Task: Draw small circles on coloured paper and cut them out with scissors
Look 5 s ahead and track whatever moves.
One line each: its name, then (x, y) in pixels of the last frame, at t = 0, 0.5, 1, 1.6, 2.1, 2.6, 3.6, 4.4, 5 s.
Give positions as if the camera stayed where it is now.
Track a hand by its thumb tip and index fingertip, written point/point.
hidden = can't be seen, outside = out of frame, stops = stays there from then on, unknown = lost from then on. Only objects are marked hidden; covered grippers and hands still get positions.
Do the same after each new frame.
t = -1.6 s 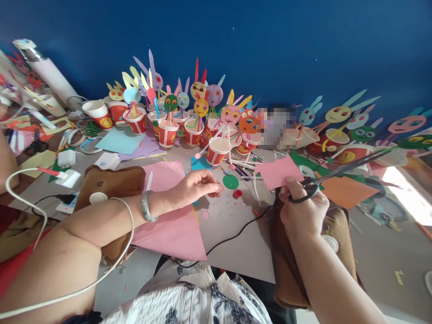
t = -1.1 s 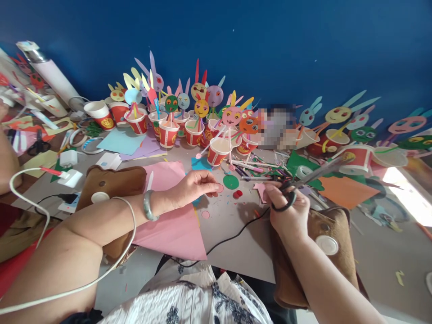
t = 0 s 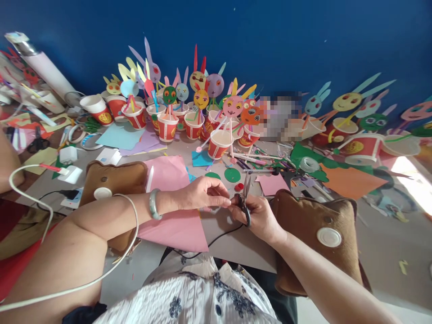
black-handled scissors: (244, 202) (261, 195) (267, 204) (257, 197) (255, 199) (234, 210) (231, 200) (245, 186) (269, 177)
small pink paper circle: (229, 202) (225, 175) (223, 159) (230, 187) (232, 199) (237, 221) (234, 206) (219, 170) (219, 167)
left hand: (234, 201)/(227, 199) (226, 175)/(222, 176) (225, 157)/(219, 161) (231, 185)/(228, 187) (239, 199)/(228, 200) (238, 221)/(232, 220) (234, 206)/(229, 207) (220, 168)/(216, 172) (220, 166)/(215, 171)
right hand: (228, 208)/(230, 209) (240, 195)/(240, 182) (238, 197)/(242, 185) (234, 198)/(234, 199) (235, 200)/(236, 208) (220, 226)/(230, 225) (224, 217)/(228, 210) (234, 201)/(241, 200) (254, 189)/(257, 194)

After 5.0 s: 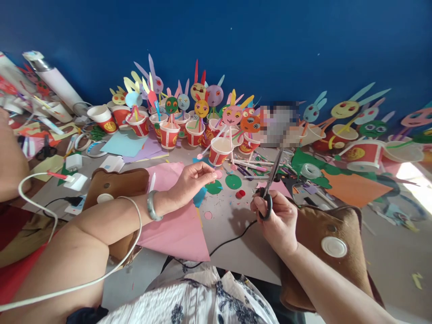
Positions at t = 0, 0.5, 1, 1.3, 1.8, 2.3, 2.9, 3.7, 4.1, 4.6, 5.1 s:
black-handled scissors: (269, 184) (263, 184) (259, 186) (258, 186) (255, 187) stops
small pink paper circle: (219, 175) (220, 177) (221, 179) (221, 180) (222, 185) (223, 186) (222, 181) (223, 186) (224, 191) (224, 195) (224, 197)
left hand: (220, 173)/(216, 178) (220, 176)/(217, 180) (221, 178)/(218, 182) (221, 180)/(218, 184) (222, 185)/(219, 185) (223, 186)/(218, 187) (220, 179)/(218, 185) (223, 185)/(218, 187) (226, 190)/(220, 192) (228, 195)/(218, 194) (228, 198)/(216, 195)
right hand: (254, 196)/(258, 202) (249, 197)/(253, 202) (245, 197)/(251, 202) (243, 200)/(250, 203) stops

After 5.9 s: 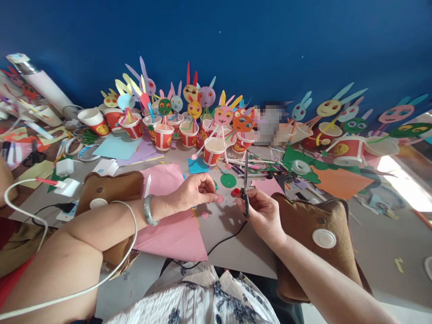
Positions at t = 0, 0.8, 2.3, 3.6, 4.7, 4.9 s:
black-handled scissors: (246, 187) (247, 188) (246, 187) (238, 190) (218, 208) (219, 205)
small pink paper circle: (219, 199) (219, 191) (210, 184) (216, 195) (214, 217) (214, 217)
left hand: (222, 199)/(211, 192) (222, 194)/(211, 187) (212, 184)/(208, 180) (221, 198)/(215, 188) (189, 182)/(192, 184) (189, 185)/(191, 183)
right hand: (234, 200)/(240, 202) (232, 203)/(239, 201) (234, 201)/(240, 201) (228, 203)/(234, 201) (221, 215)/(226, 214) (222, 212)/(225, 212)

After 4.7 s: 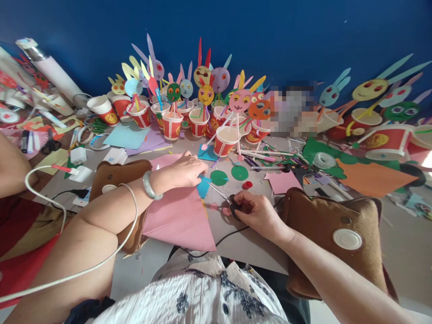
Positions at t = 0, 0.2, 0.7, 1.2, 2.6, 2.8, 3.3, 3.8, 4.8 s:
black-handled scissors: (228, 201) (230, 198) (234, 196) (233, 207) (216, 228) (214, 229) (219, 231) (215, 236) (273, 184)
small bright blue paper sheet with drawn circles: (203, 186) (203, 186) (204, 186) (214, 166) (217, 153) (218, 155) (219, 158) (220, 159) (238, 189)
left hand: (198, 174)/(201, 176) (198, 177)/(201, 175) (198, 178)/(198, 177) (208, 165)/(200, 167) (215, 153)/(214, 157) (216, 154)/(215, 159) (216, 156)/(214, 160) (220, 159)/(212, 162) (236, 192)/(230, 192)
right hand: (232, 208)/(237, 207) (232, 206)/(236, 205) (231, 205)/(237, 205) (229, 213)/(236, 210) (228, 224)/(219, 216) (226, 227)/(217, 217) (230, 227)/(223, 219) (226, 234)/(219, 226) (247, 193)/(259, 190)

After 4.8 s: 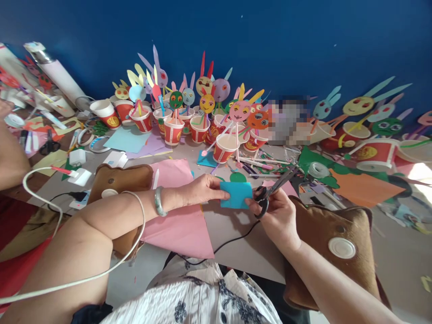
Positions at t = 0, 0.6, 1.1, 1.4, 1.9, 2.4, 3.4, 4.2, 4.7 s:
black-handled scissors: (270, 192) (280, 190) (281, 191) (250, 201) (242, 202) stops
small bright blue paper sheet with drawn circles: (236, 195) (241, 195) (233, 167) (225, 154) (229, 166) (232, 172) stops
left hand: (234, 199)/(228, 199) (239, 210)/(231, 205) (233, 183)/(227, 185) (226, 171)/(225, 175) (235, 184)/(231, 187) (236, 191)/(235, 196) (240, 189)/(233, 192) (237, 190)/(232, 191) (235, 189)/(231, 187)
right hand: (245, 200)/(257, 197) (253, 195)/(264, 192) (259, 202)/(260, 196) (247, 218)/(241, 208) (239, 219)/(240, 216) (241, 220)/(240, 214) (241, 219)/(241, 215) stops

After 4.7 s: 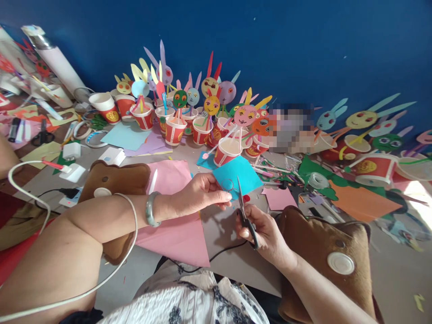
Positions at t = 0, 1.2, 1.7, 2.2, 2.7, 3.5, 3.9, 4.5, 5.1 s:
small bright blue paper sheet with drawn circles: (238, 177) (241, 178) (244, 179) (245, 179) (249, 185) (249, 184) (248, 183) (251, 187) (252, 198)
left hand: (237, 197)/(232, 193) (233, 196)/(227, 197) (232, 195)/(227, 195) (233, 195)/(225, 195) (233, 198)/(224, 198) (233, 192)/(223, 196) (234, 200)/(223, 199) stops
right hand: (240, 229)/(243, 225) (238, 228)/(243, 226) (237, 230)/(243, 227) (236, 229)/(243, 227) (236, 232)/(244, 227) (235, 228)/(244, 226) (237, 230)/(244, 227) (236, 231)/(245, 227) (232, 234)/(243, 231)

